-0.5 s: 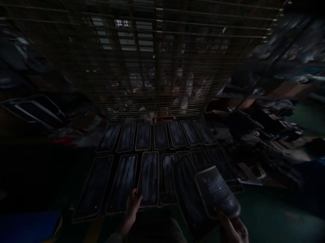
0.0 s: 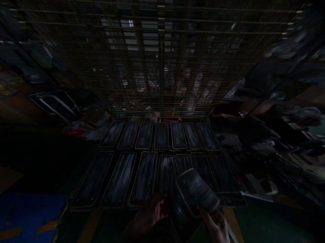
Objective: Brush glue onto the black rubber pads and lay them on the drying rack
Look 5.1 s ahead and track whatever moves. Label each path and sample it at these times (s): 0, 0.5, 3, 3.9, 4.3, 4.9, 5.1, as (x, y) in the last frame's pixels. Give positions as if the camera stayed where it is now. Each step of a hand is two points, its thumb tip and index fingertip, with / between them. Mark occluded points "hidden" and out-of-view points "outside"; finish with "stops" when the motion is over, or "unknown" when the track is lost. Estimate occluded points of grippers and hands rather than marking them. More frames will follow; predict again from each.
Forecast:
glue-coated black rubber pad: (198, 192) (202, 179) hidden hidden hidden hidden hidden
stack of black rubber pads: hidden hidden outside (292, 162) (292, 162) (296, 162) (299, 161)
right hand: (199, 208)/(199, 207) (211, 198)/(212, 197) outside (286, 169)/(291, 171) (288, 173)/(289, 173) (291, 175)/(287, 172) (292, 176)/(288, 173)

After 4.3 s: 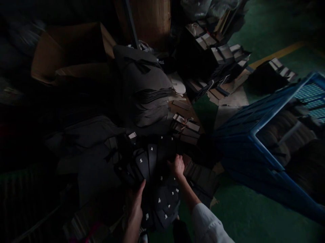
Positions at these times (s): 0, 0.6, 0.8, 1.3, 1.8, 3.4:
stack of black rubber pads: (149, 163) (154, 160) (151, 163) (140, 171) (139, 172) (104, 226)
left hand: (145, 179)/(140, 180) (161, 180)/(157, 178) (161, 184)/(158, 182) unknown
right hand: (170, 161)/(176, 155) (168, 171)/(167, 163) (168, 172)/(167, 166) (154, 178)/(159, 175) (152, 177)/(157, 171) unknown

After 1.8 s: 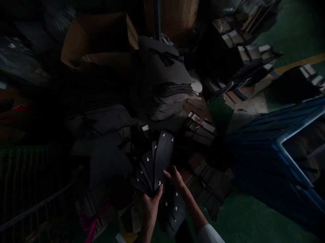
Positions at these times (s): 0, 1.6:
stack of black rubber pads: (155, 164) (137, 209)

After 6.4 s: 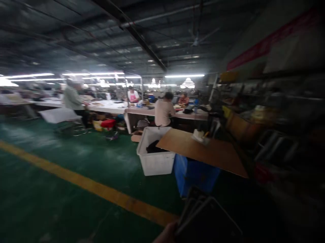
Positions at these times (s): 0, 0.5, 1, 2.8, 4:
stack of black rubber pads: hidden (213, 163) (209, 152) (211, 150) (208, 152)

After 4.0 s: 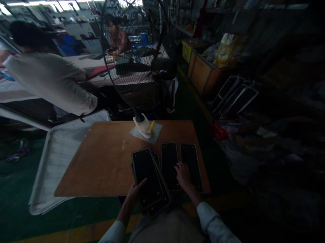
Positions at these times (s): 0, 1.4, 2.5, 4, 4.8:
stack of black rubber pads: (149, 180) (116, 184) (100, 172) (78, 166) (77, 163)
black rubber pad: (147, 177) (150, 167) stops
black rubber pad: hidden (123, 183) (124, 172) (128, 168) (128, 168)
left hand: (147, 179)/(147, 177) (112, 177)/(115, 176) (99, 165)/(102, 164) (74, 161)/(77, 159) (70, 161)/(75, 161)
right hand: (178, 173)/(172, 167) (134, 182)/(138, 174) (132, 171)/(130, 173) (105, 177)/(106, 172) (83, 169)/(86, 166)

